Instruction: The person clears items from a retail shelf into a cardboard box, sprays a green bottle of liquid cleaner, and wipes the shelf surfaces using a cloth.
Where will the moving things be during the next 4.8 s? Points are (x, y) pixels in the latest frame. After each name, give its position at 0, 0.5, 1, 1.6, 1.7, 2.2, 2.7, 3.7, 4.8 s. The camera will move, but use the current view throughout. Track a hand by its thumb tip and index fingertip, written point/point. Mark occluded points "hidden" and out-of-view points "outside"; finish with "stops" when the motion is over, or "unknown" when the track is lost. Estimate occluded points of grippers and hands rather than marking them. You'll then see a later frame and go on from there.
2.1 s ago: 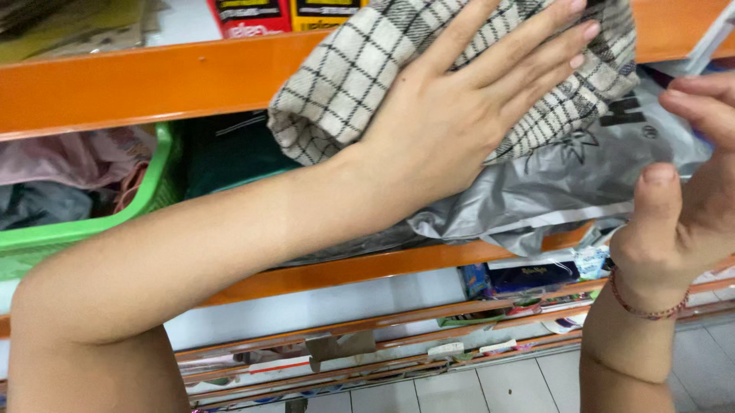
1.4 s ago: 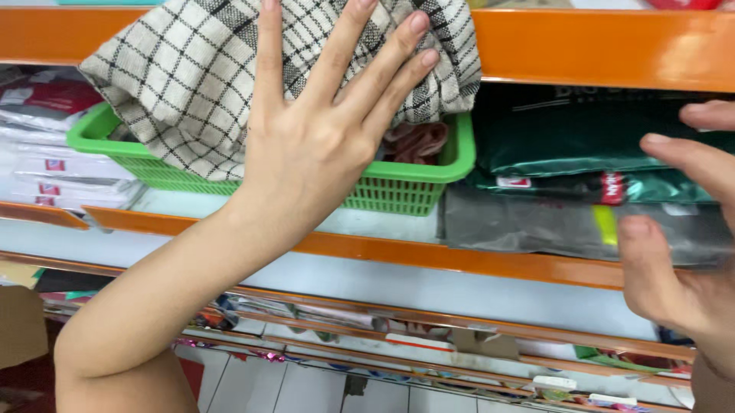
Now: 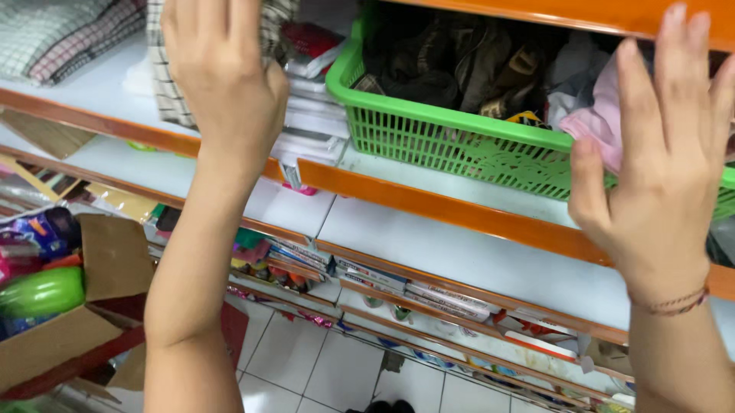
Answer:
black and white checkered cloth: (207, 52) (185, 290) (114, 313) (128, 274) (123, 269) (65, 273) outside (46, 283) (46, 283)
pale green cloth: hidden hidden hidden (17, 337) (27, 333) (18, 319) outside (44, 292) (21, 245)
pink sanitary pad pack: hidden hidden hidden (81, 287) (81, 287) (81, 287) (81, 287) (94, 265) (151, 261)
left hand: (258, 52)/outside (185, 307)/(138, 312) (129, 343)/(125, 330) (36, 339)/(8, 336) (39, 336)/(6, 331) (25, 335)/(13, 334) outside (69, 303)/(42, 280) outside/(48, 239)
right hand: (585, 133)/(629, 52) (224, 292)/(226, 244) (136, 314)/(124, 292) (141, 274)/(130, 256) (136, 269)/(126, 252) (77, 271)/(74, 251) outside (86, 273)/(78, 260) (142, 250)/(155, 237)

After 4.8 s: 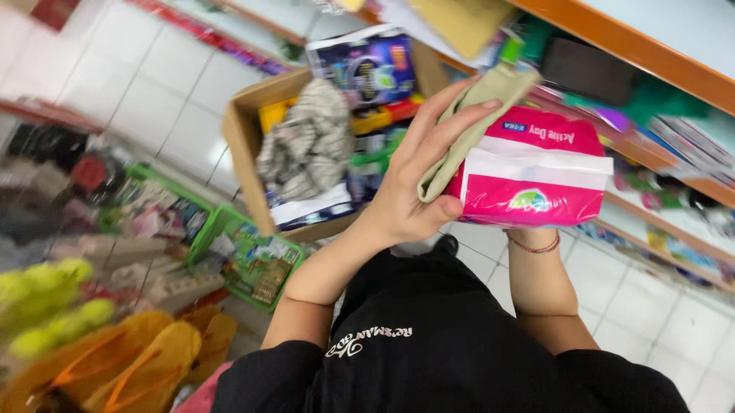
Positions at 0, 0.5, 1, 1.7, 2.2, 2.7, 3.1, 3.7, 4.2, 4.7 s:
pale green cloth: (473, 128) outside outside outside outside outside outside outside outside outside
pink sanitary pad pack: (531, 168) (684, 223) outside outside outside outside outside outside outside outside
left hand: (454, 206)/(471, 115) (711, 204)/outside outside outside outside outside outside outside outside outside
right hand: (539, 149)/(512, 122) (653, 244)/outside (726, 280)/outside outside outside outside outside outside outside outside

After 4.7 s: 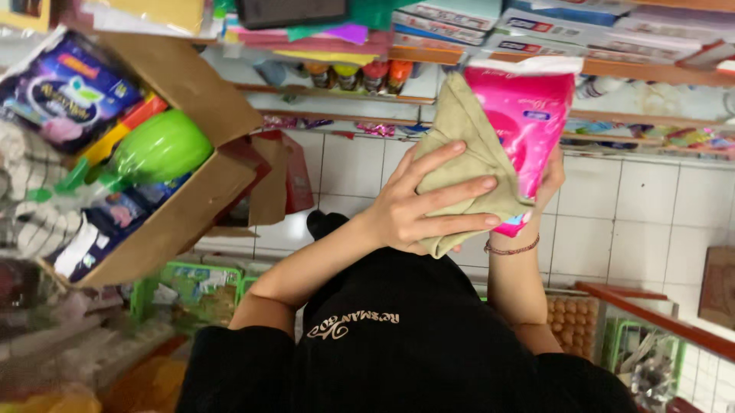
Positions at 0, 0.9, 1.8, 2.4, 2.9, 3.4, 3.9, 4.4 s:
black and white checkered cloth: (29, 189) (29, 189) (11, 160) (38, 143) (54, 137) (80, 132) (90, 150) (103, 142)
pale green cloth: (465, 166) (118, 96) hidden hidden hidden (156, 135) stops
pink sanitary pad pack: (519, 132) (201, 116) (167, 148) (199, 147) (113, 133) (184, 93) (188, 78) (237, 104)
left hand: (467, 236)/(490, 217) (90, 124)/(61, 86) (7, 225)/outside (44, 226)/outside (42, 140)/(52, 118) (88, 195)/(32, 128) (94, 208)/(25, 155) (96, 192)/(42, 128)
right hand: (557, 136)/(528, 115) (214, 99)/(200, 77) (168, 166)/(167, 121) (195, 142)/(183, 107) (110, 131)/(114, 62) (164, 62)/(165, 26) (190, 132)/(198, 63) (201, 92)/(185, 61)

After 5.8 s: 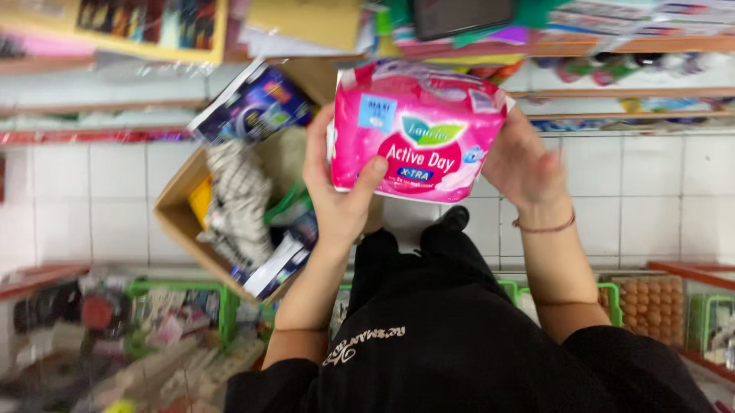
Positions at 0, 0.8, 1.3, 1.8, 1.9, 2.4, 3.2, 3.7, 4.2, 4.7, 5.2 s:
pink sanitary pad pack: (416, 132) (694, 1) outside outside outside outside outside stops
open cardboard box of goods: (262, 178) (262, 178) (262, 178) (262, 178) (262, 178) (262, 178) (262, 178) (262, 178) (258, 171) (253, 164) (253, 172)
left hand: (384, 159)/(343, 109) (618, 55)/outside outside outside outside outside outside (329, 177)/(311, 175) (220, 258)/(195, 258) (229, 255)/(196, 259) (229, 261)/(199, 262)
right hand: (555, 159)/(474, 81) (677, 63)/outside outside outside outside outside outside (388, 97)/(381, 70) (292, 98)/(277, 82) (284, 104)/(268, 100) (276, 106)/(258, 103)

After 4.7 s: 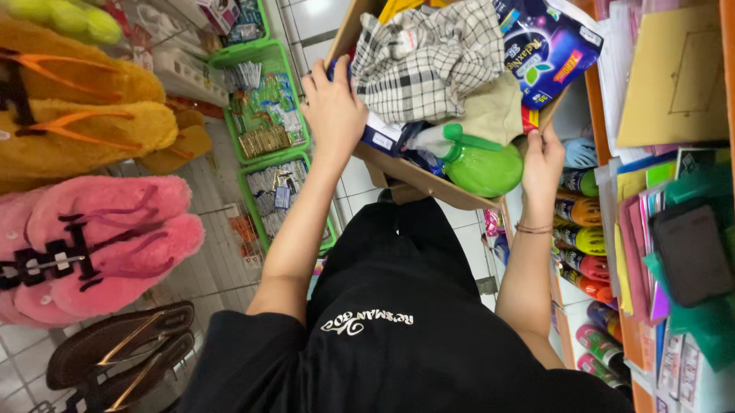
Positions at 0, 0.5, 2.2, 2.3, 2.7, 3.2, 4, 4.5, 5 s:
green spray bottle: (477, 163) (477, 163) (477, 163) (477, 163) (456, 123) (510, 177) outside outside outside
open cardboard box of goods: (454, 98) (442, 98) (415, 56) (422, 53) (432, 39) (449, 59) stops
right hand: (533, 131)/(534, 110) (531, 122)/(531, 99) (497, 72)/(503, 48) (502, 73)/(508, 49) (519, 98)/(535, 76) (485, 218)/(577, 177) outside outside outside

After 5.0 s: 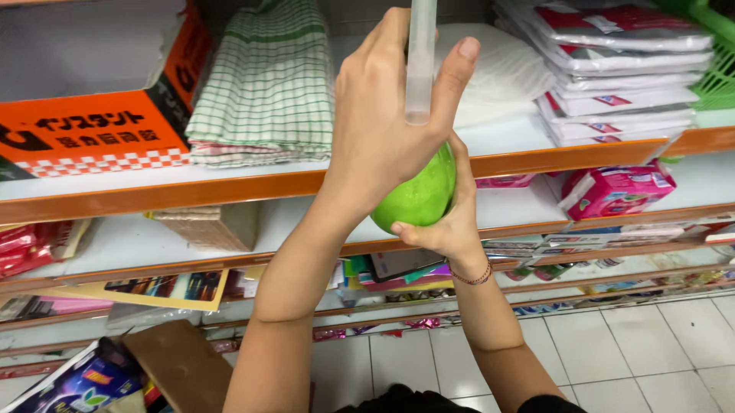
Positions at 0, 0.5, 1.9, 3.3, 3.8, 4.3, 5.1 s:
green spray bottle: (416, 178) (550, 194) (0, 323) (461, 321) (569, 319) (530, 341) (412, 346)
left hand: (476, 45)/(424, 62) (717, 72)/(654, 53) outside (495, 273)/(471, 254) (650, 268)/(621, 244) (573, 296)/(549, 281) (401, 313)/(386, 303)
right hand: (397, 225)/(439, 127) (515, 233)/(585, 155) (45, 400)/outside (435, 350)/(478, 288) (536, 343)/(585, 293) (514, 368)/(538, 314) (417, 387)/(407, 319)

